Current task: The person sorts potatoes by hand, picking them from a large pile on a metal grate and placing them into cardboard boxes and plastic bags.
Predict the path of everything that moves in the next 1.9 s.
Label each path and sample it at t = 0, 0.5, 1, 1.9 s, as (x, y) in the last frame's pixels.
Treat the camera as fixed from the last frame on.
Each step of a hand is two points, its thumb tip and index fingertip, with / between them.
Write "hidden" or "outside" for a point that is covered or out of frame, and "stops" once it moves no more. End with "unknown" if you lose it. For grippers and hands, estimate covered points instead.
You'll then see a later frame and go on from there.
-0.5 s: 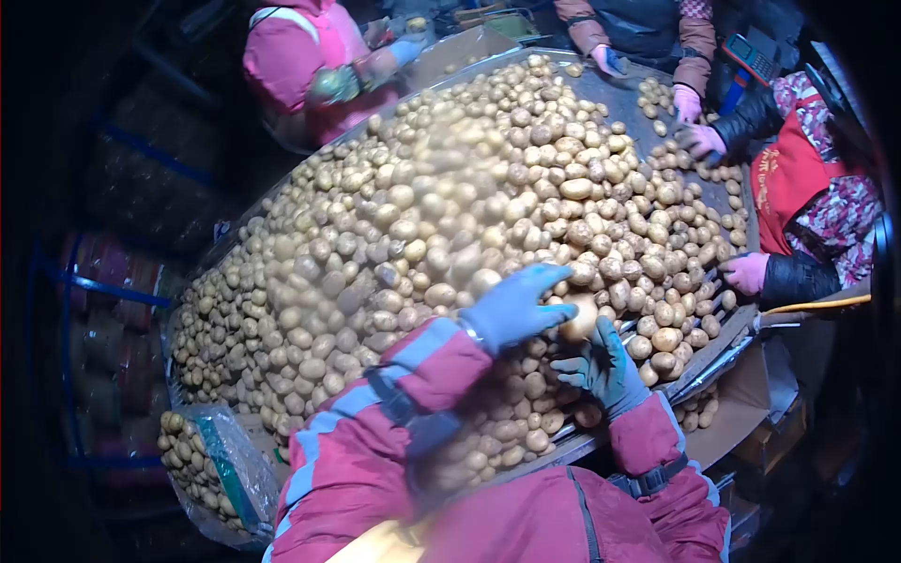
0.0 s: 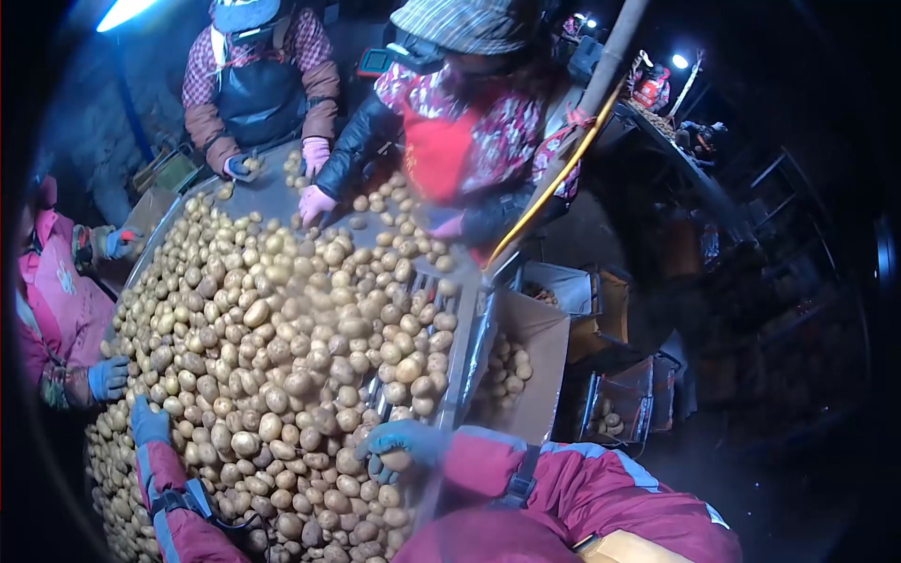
large oval yellow potato: (397, 459) (432, 474) (529, 491) (712, 424)
large yellow potato: hidden (302, 433) (554, 444) (724, 400)
left hand: (164, 413)/(151, 402) (317, 425)/(307, 402) (510, 456)/(509, 437) (557, 454)/(550, 448)
right hand: (373, 445)/(362, 455) (402, 440)/(385, 466) (513, 471)/(493, 475) (728, 401)/(722, 402)

